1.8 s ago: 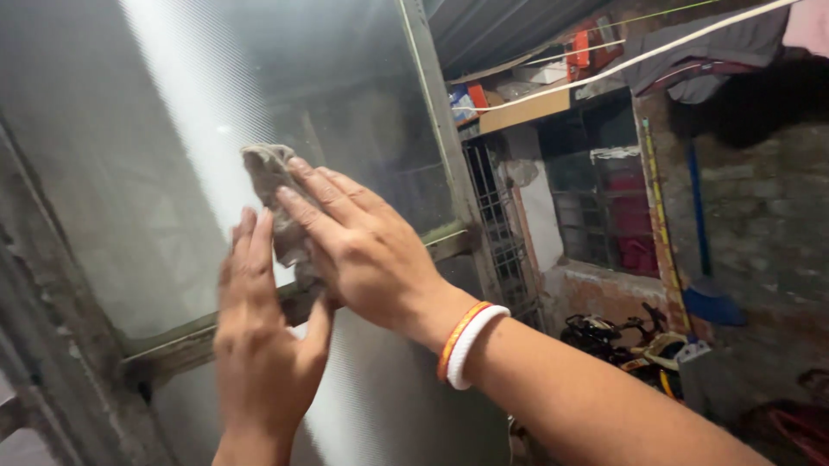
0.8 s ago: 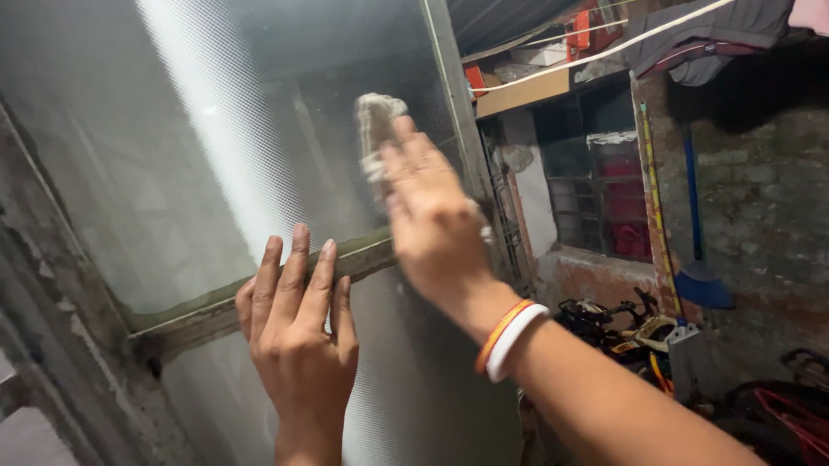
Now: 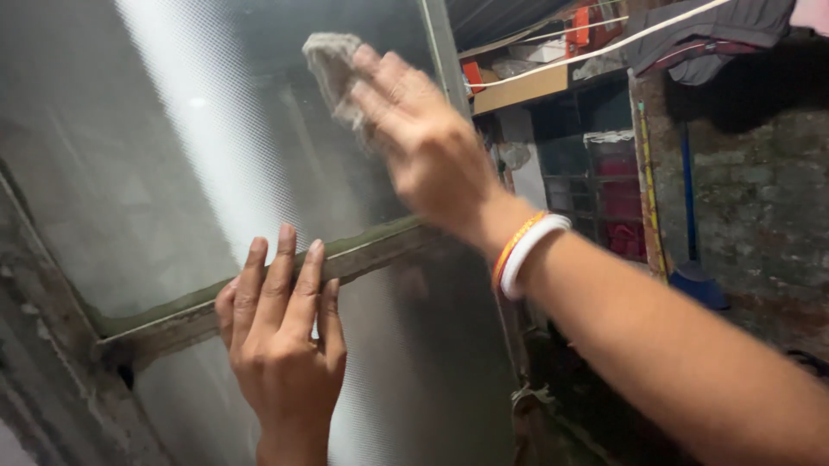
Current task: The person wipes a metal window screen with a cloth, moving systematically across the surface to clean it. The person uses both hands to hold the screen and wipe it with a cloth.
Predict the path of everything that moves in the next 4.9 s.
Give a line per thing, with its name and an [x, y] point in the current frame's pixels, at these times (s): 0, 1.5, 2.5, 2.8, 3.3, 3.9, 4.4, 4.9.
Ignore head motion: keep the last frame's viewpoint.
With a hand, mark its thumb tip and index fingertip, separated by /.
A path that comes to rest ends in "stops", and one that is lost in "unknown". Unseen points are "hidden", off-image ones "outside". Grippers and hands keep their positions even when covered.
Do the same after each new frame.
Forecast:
grey cleaning cloth: [343, 78] [334, 174] [297, 139] [276, 107] [278, 172] [236, 150] [228, 220] [206, 225]
left hand: [329, 277]/[317, 247] [329, 277]/[316, 243] [326, 272]/[313, 238] [323, 267]/[311, 232] [319, 263]/[308, 231] [313, 266]/[306, 234] [307, 269]/[300, 240] [303, 263]/[296, 238]
right hand: [378, 132]/[354, 84] [401, 182]/[347, 168] [373, 163]/[313, 152] [364, 133]/[297, 127] [366, 164]/[291, 173] [330, 159]/[250, 159] [318, 213]/[236, 209] [297, 225]/[221, 216]

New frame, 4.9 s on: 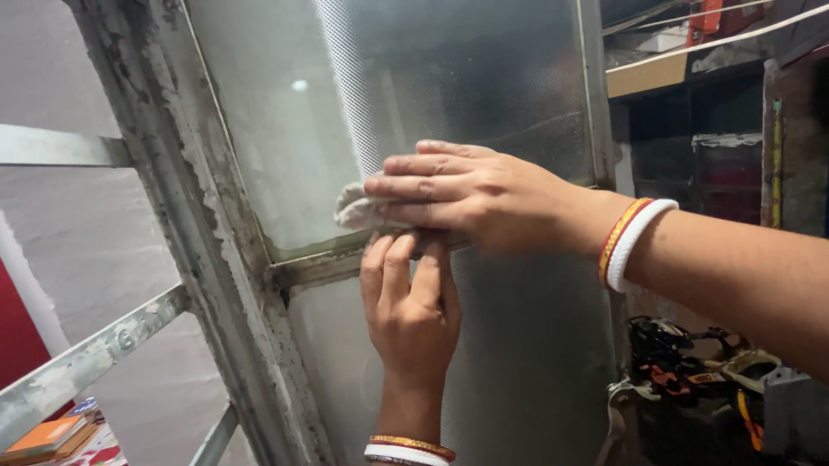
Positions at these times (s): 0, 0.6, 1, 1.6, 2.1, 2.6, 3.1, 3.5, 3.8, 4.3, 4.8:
grey cleaning cloth: [364, 208] [340, 204] [333, 145] [311, 179] [279, 120] [259, 95] [315, 41] [342, 166] [369, 63] [424, 40] [431, 82]
left hand: [438, 255]/[437, 230] [434, 252]/[435, 227] [374, 258]/[361, 233] [341, 254]/[290, 230] [341, 253]/[281, 228] [340, 255]/[274, 230] [340, 256]/[277, 232] [337, 256]/[272, 233] [341, 255]/[276, 231] [328, 254]/[262, 229] [326, 252]/[261, 228]
right hand: [438, 218]/[378, 201] [414, 216]/[348, 195] [414, 165]/[337, 153] [387, 190]/[319, 177] [374, 142]/[289, 134] [352, 119]/[272, 113] [403, 79]/[318, 54] [426, 166]/[341, 157] [446, 102]/[375, 81] [477, 85]/[424, 52] [500, 116]/[444, 92]

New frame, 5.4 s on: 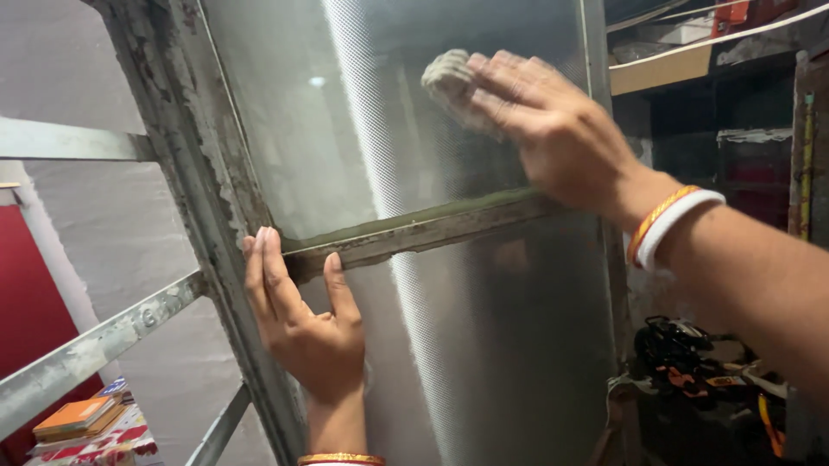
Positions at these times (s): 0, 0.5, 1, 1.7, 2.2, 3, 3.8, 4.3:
grey cleaning cloth: [455, 84] [461, 116] [508, 125] [468, 105] [444, 137] [468, 62] [513, 10] [518, 1]
left hand: [328, 254]/[268, 231] [335, 259]/[291, 226] [491, 264]/[476, 219] [495, 267]/[483, 216] [496, 265]/[482, 216] [516, 264]/[503, 216] [527, 265]/[512, 215] [526, 262]/[512, 212]
right hand: [519, 113]/[469, 90] [519, 137]/[480, 117] [552, 151]/[519, 120] [541, 128]/[492, 109] [523, 143]/[456, 122] [517, 102]/[478, 62] [536, 61]/[518, 7] [538, 53]/outside

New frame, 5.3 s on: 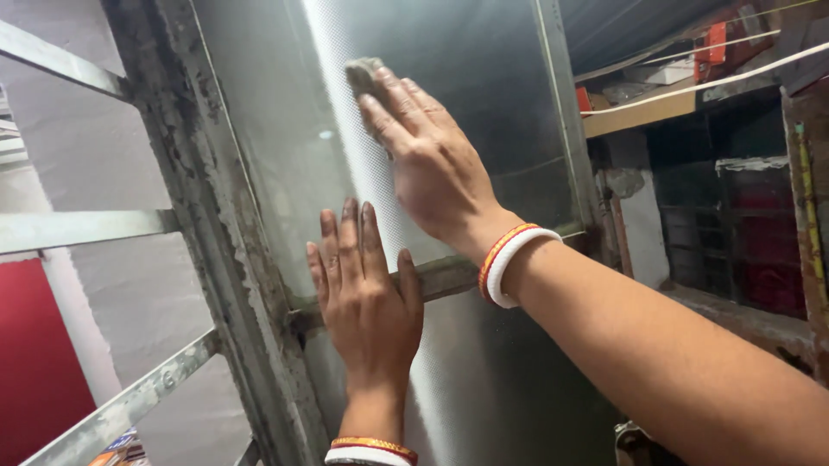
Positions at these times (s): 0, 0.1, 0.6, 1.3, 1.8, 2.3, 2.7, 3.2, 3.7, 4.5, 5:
grey cleaning cloth: [367, 88] [392, 79] [393, 87] [386, 157] [329, 183] [282, 242] [230, 284] [419, 220] [508, 258] [493, 291] [510, 288]
left hand: [401, 249]/[363, 206] [399, 253]/[358, 209] [397, 254]/[354, 210] [393, 258]/[352, 212] [311, 331]/[262, 293] [285, 347]/[242, 308] [290, 350]/[243, 315] [287, 353]/[243, 313] [283, 365]/[235, 324] [454, 395]/[424, 349] [466, 400]/[436, 353]
right hand: [410, 143]/[372, 101] [438, 122]/[410, 84] [437, 128]/[409, 86] [437, 199]/[406, 161] [366, 226]/[338, 186] [345, 259]/[283, 249] [286, 297]/[245, 288] [478, 237]/[428, 223] [532, 295]/[506, 254] [508, 349]/[490, 299] [526, 347]/[504, 295]

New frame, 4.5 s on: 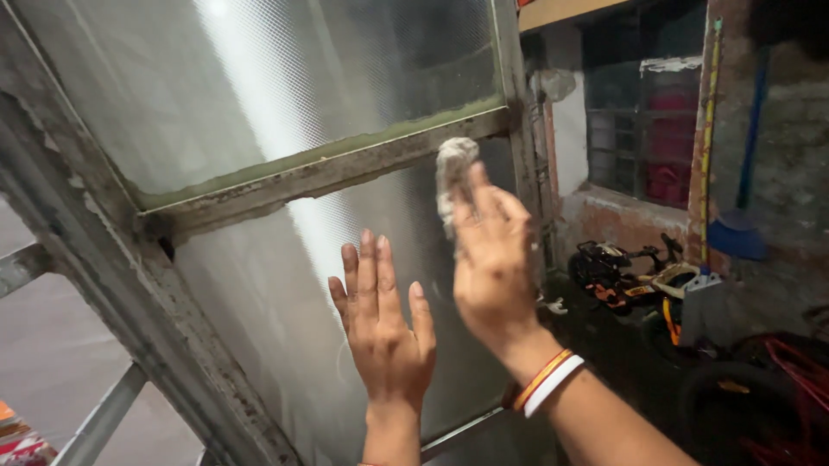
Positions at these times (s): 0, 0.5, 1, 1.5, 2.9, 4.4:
grey cleaning cloth: [456, 179] [476, 174] [488, 173] [471, 208] [364, 225] [263, 258]
left hand: [411, 286]/[380, 241] [423, 290]/[392, 245] [428, 289]/[395, 242] [516, 260]/[471, 200] [394, 259]/[364, 206] [301, 290]/[264, 231]
right hand: [469, 240]/[453, 186] [487, 237]/[468, 181] [494, 233]/[481, 175] [515, 263]/[520, 191] [494, 232]/[521, 169] [472, 230]/[497, 166]

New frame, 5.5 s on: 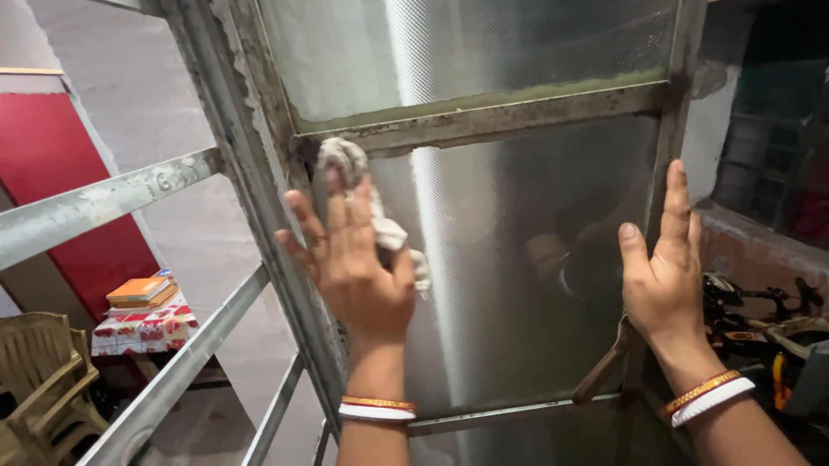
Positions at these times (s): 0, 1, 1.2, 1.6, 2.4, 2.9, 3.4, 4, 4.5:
grey cleaning cloth: [363, 201] [343, 235] [391, 229] [370, 236] [440, 236] [440, 253] [382, 239] [411, 263] [455, 247]
left hand: [395, 237]/[364, 180] [372, 275]/[343, 214] [409, 273]/[378, 214] [399, 276]/[370, 215] [469, 284]/[420, 236] [461, 310]/[372, 264] [436, 325]/[402, 274] [384, 319]/[365, 276] [384, 318]/[363, 277]
right hand: [626, 229]/[679, 162] [611, 224]/[665, 157] [612, 224]/[666, 158] [627, 227]/[685, 161] [481, 313]/[468, 265] [470, 300]/[452, 253] [411, 288]/[406, 245] [425, 293]/[402, 264] [473, 279]/[441, 248]

